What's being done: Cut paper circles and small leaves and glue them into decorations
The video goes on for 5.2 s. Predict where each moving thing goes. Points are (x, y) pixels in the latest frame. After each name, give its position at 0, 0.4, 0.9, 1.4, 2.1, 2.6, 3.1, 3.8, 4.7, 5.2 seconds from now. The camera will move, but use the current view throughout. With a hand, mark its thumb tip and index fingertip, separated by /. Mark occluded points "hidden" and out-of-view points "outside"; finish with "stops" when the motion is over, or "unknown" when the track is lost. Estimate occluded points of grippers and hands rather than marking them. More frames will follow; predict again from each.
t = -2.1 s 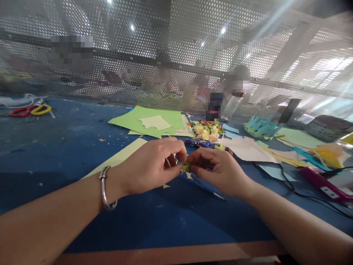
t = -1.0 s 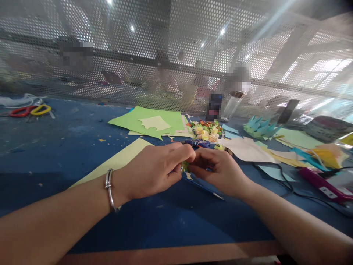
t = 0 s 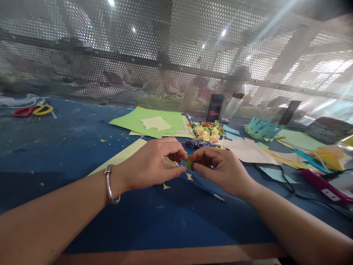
small green paper leaf decoration: (189, 163) (187, 163) (188, 163) (188, 159) (188, 160) (189, 162) (187, 163) (176, 144) (169, 131) (169, 131)
blue hot glue gun: (201, 144) (201, 144) (201, 144) (201, 144) (201, 144) (201, 144) (201, 144) (203, 146) (205, 134) (230, 109)
left hand: (183, 168)/(185, 164) (179, 163)/(182, 166) (184, 165)/(183, 165) (187, 164)/(182, 164) (180, 163)/(185, 167) (181, 164)/(184, 168) (181, 166)/(182, 170) (175, 145)/(171, 146) (167, 136)/(164, 136) (168, 135)/(164, 136)
right hand: (194, 166)/(190, 165) (193, 167)/(190, 166) (193, 166)/(189, 164) (195, 161)/(186, 161) (196, 162)/(190, 166) (196, 162)/(189, 167) (194, 165)/(188, 171) (210, 151)/(213, 156) (208, 143)/(213, 144) (232, 121)/(234, 127)

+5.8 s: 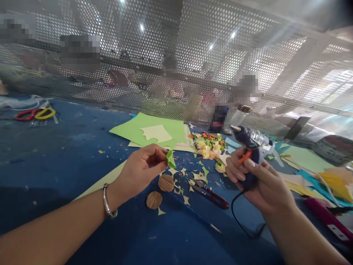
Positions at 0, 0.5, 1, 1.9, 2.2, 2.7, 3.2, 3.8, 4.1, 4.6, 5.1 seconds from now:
small green paper leaf decoration: (171, 159) (174, 166) (176, 171) (175, 172) (175, 172) (169, 155) (174, 161) (176, 166) (178, 167) (180, 170) (182, 172)
blue hot glue gun: (253, 146) (226, 169) (221, 173) (220, 173) (219, 173) (216, 162) (205, 167) (200, 167) stops
thin yellow paper sliver: hidden hidden hidden hidden hidden hidden hidden hidden hidden (190, 169) (189, 177)
left hand: (168, 163)/(165, 165) (167, 170)/(168, 171) (168, 173)/(170, 176) (168, 173)/(169, 177) (167, 175)/(169, 177) (164, 161)/(164, 160) (168, 167)/(170, 169) (168, 171)/(172, 173) (168, 172)/(171, 175) (171, 173)/(174, 177) (173, 177)/(175, 179)
right hand: (244, 159)/(237, 158) (215, 180)/(215, 184) (214, 182)/(214, 191) (215, 182)/(212, 192) (214, 182)/(211, 190) (210, 172)/(223, 187) (206, 169)/(216, 179) (182, 189)/(182, 187) (184, 187)/(183, 190) (198, 176)/(196, 178) (196, 179)/(194, 182)

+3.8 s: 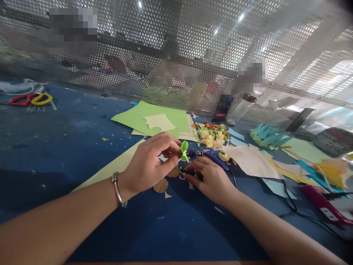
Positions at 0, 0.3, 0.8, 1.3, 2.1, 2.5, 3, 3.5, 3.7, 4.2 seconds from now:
small green paper leaf decoration: (184, 151) (185, 153) (187, 155) (188, 158) (188, 159) (188, 160) (190, 159) (190, 159) (192, 159) (192, 163)
thin yellow paper sliver: hidden hidden (196, 155) (195, 162) (193, 164) (192, 164) (192, 163) hidden hidden hidden
left hand: (175, 155)/(180, 157) (174, 157)/(179, 159) (178, 159)/(181, 161) (179, 162)/(182, 164) (178, 163)/(182, 165) (181, 164)/(181, 166) (182, 163)/(183, 167) (182, 164)/(183, 167) (184, 162)/(186, 165) (185, 165)/(186, 168)
right hand: (187, 174)/(186, 173) (189, 172)/(188, 175) (205, 161)/(203, 163) (202, 164)/(201, 166) (200, 165)/(198, 168) (199, 167)/(197, 166) (200, 166)/(194, 166) (202, 165)/(196, 164) (201, 160)/(198, 158) (196, 164)/(194, 162)

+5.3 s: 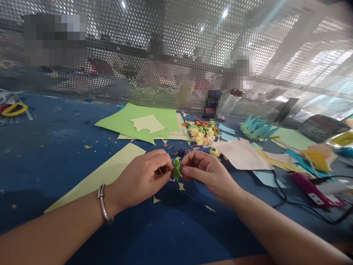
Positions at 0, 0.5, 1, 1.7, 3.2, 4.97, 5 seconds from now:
small green paper leaf decoration: (176, 169) (177, 169) (176, 169) (174, 160) hidden hidden hidden
left hand: (168, 171)/(169, 175) (168, 171)/(170, 177) (168, 171)/(170, 177) (167, 163)/(168, 167) (155, 154)/(155, 157) (142, 117)/(140, 114) (142, 117)/(140, 114)
right hand: (182, 170)/(184, 167) (181, 173)/(183, 170) (182, 170)/(183, 167) (179, 173)/(181, 174) (196, 138)/(197, 140) (178, 194)/(179, 197) (178, 194)/(179, 196)

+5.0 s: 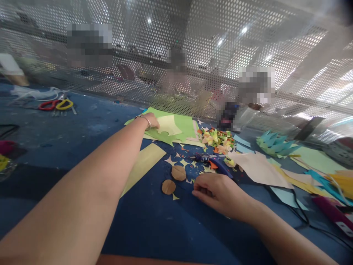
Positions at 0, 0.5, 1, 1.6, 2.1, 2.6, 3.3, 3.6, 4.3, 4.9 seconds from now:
pale yellow paper with scalloped cutouts: (168, 125) (200, 133) (183, 135) (180, 125) (180, 127) (191, 144) (188, 139) (190, 143) (193, 165) (193, 165)
brown cardboard circle: (179, 173) (179, 173) (179, 173) (177, 173) (179, 168) (186, 170) (183, 167) (193, 158) (185, 171) (185, 174)
left hand: (164, 120)/(162, 117) (192, 141)/(191, 137) (174, 138)/(174, 144) (168, 131)/(180, 135) (169, 134)/(177, 133) (181, 153)/(192, 161) (179, 147)/(193, 152) (182, 151)/(191, 154) (185, 160)/(192, 164) (182, 166)/(185, 167)
right hand: (197, 193)/(197, 195) (171, 200)/(173, 187) (176, 186)/(174, 188) (182, 178)/(185, 178) (184, 173)/(187, 177) (195, 164)/(193, 169) (182, 178)/(187, 160) (191, 169)/(197, 150) (190, 181)/(186, 161) (189, 185)/(184, 163)

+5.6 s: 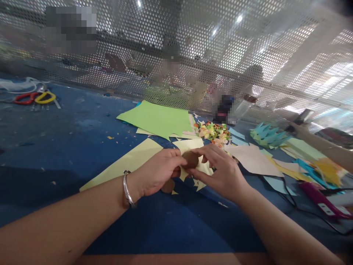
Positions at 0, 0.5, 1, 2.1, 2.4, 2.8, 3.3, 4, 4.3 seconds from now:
pale yellow paper with scalloped cutouts: (194, 157) (194, 160) hidden (193, 143) (190, 140) (187, 135) (193, 130) (200, 131) (190, 126)
brown cardboard circle: (190, 160) (190, 163) (190, 162) (193, 155) (190, 152) (185, 147) (188, 145) (191, 147) (180, 142)
left hand: (189, 161)/(182, 164) (193, 155)/(195, 165) unknown
right hand: (191, 168)/(192, 154) (195, 163)/(196, 158) (190, 170)/(192, 153) (192, 163)/(196, 148) (193, 164)/(194, 146) (200, 161)/(200, 161) (197, 156)/(194, 166) (195, 157)/(198, 168) (204, 156)/(206, 161)

